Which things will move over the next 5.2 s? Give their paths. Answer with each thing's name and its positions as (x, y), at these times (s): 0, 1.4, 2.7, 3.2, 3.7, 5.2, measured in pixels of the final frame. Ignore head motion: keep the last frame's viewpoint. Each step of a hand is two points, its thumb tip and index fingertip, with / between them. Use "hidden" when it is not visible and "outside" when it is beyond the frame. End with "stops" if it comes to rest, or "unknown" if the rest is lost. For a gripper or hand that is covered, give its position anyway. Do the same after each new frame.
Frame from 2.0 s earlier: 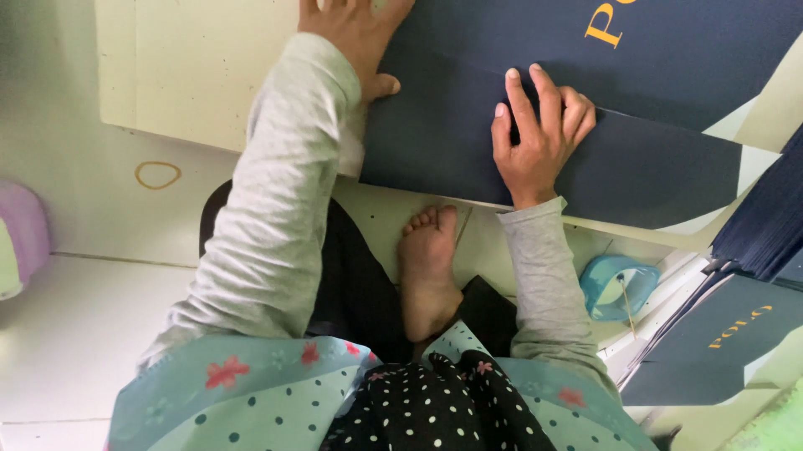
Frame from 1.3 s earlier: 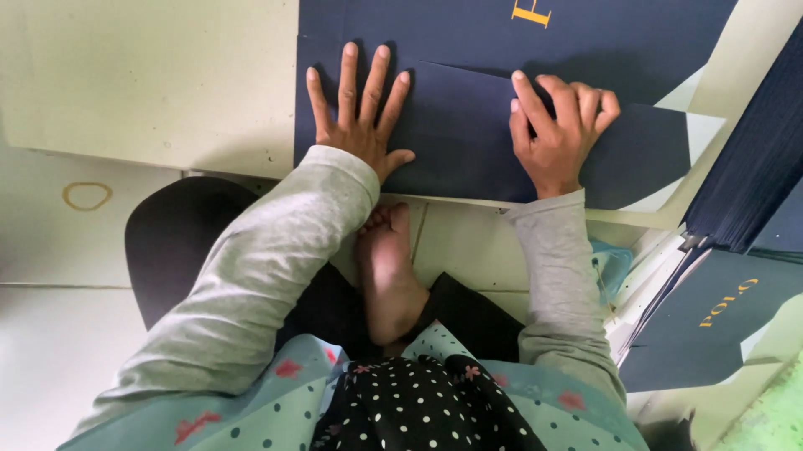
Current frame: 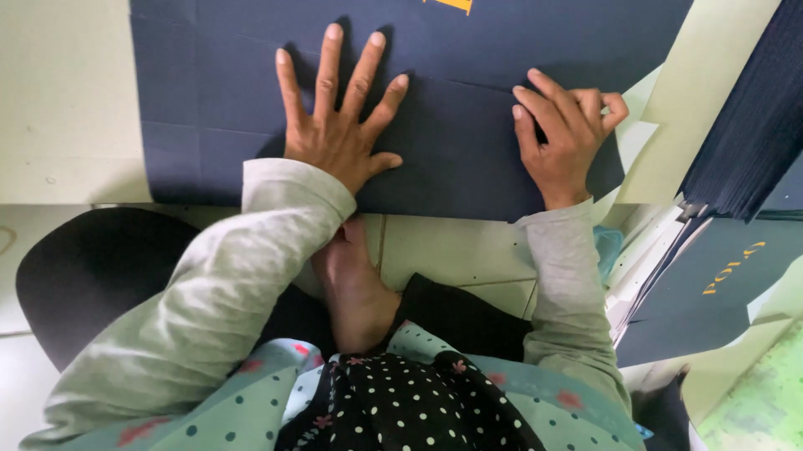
navy POLO paper bag: (401, 75) (374, 88) (367, 81) (368, 77) (339, 61) (407, 79)
left hand: (401, 170)/(413, 76) (442, 183)/(461, 87) (444, 181)/(458, 85) (444, 182)/(457, 84) (426, 152)/(423, 38) unknown
right hand: (520, 98)/(516, 93) (532, 96)/(548, 119) (580, 117)/(598, 108) (530, 155)/(561, 120) (515, 113)/(547, 70) (414, 152)/(427, 108)

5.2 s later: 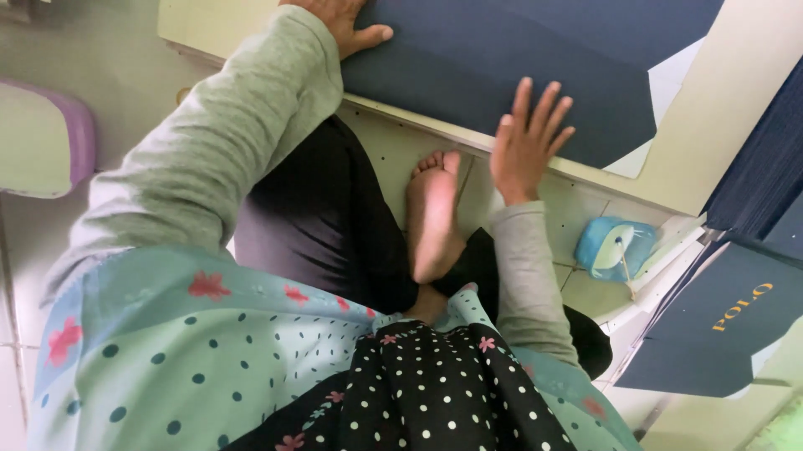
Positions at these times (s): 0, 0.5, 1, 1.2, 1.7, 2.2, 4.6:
navy POLO paper bag: (521, 56) (518, 53) (520, 47) (521, 45) outside outside (681, 69)
right hand: (510, 117)/(530, 82) (341, 124)/(327, 87) (586, 168)/(614, 146) (548, 146)/(591, 131) (509, 34)/outside (404, 76)/(427, 24) outside

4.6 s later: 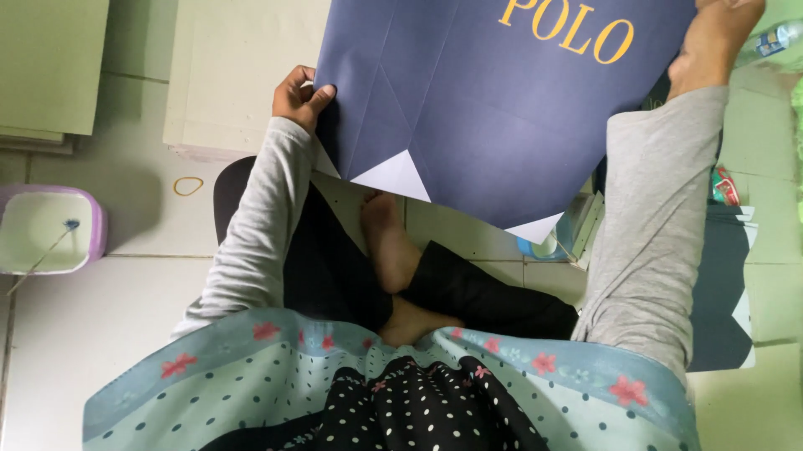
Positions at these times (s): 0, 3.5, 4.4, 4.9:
navy POLO paper bag: (496, 88) (475, 34) (433, 105) (432, 116)
right hand: (718, 1)/outside (615, 75)/(613, 87) (357, 134)/(353, 114) (353, 144)/(351, 124)

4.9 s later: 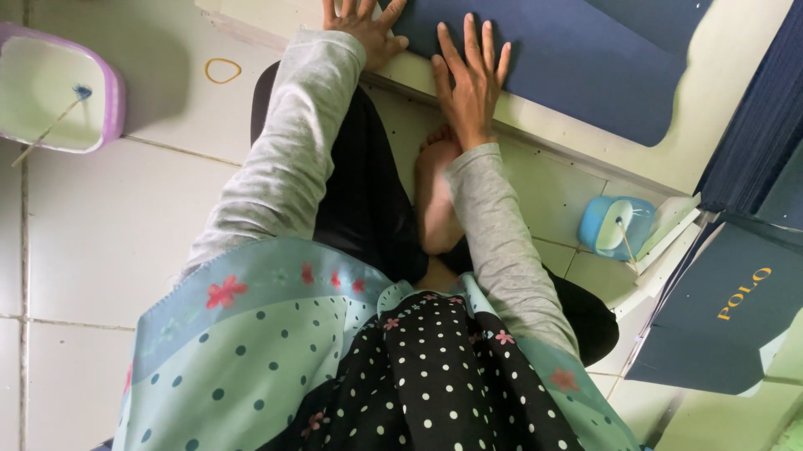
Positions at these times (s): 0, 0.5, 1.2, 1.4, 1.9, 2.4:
navy POLO paper bag: (552, 44) (543, 62) (540, 67) (529, 65) (505, 47) (526, 4)
left hand: (407, 40)/outside (405, 46)/outside (405, 48)/(406, 9) (406, 48)/(404, 10) (391, 64)/(398, 13) (470, 31)/outside
right hand: (435, 59)/(440, 26) (432, 64)/(441, 27) (480, 76)/(494, 42) (554, 102)/(572, 74) (566, 119)/(594, 94) (463, 57)/(484, 13)

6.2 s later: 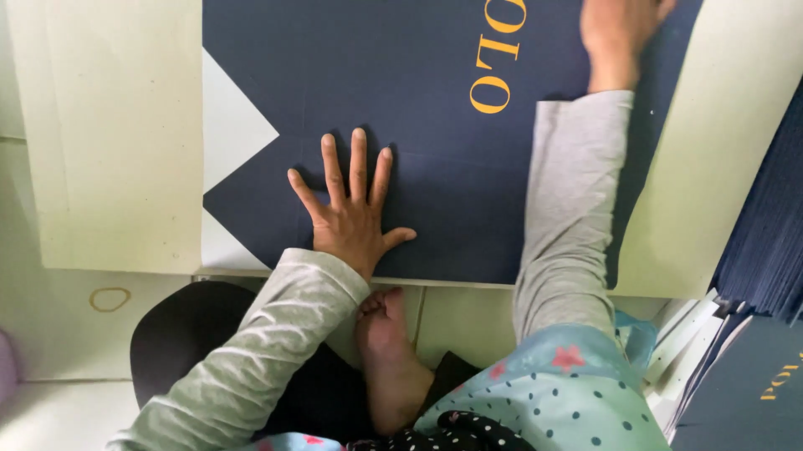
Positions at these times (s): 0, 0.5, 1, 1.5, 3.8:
navy POLO paper bag: (433, 106) (433, 92) (427, 103) (425, 146) (431, 223)

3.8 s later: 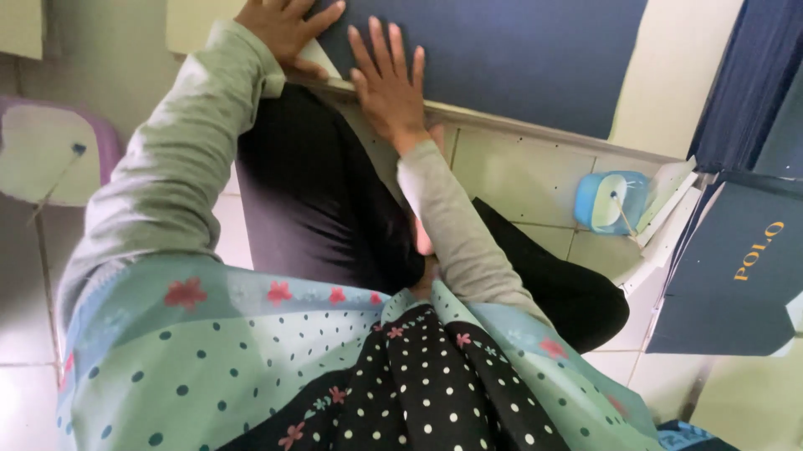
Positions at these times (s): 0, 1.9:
navy POLO paper bag: (477, 44) (448, 24)
right hand: (359, 66)/(361, 26) (463, 102)/(453, 82)

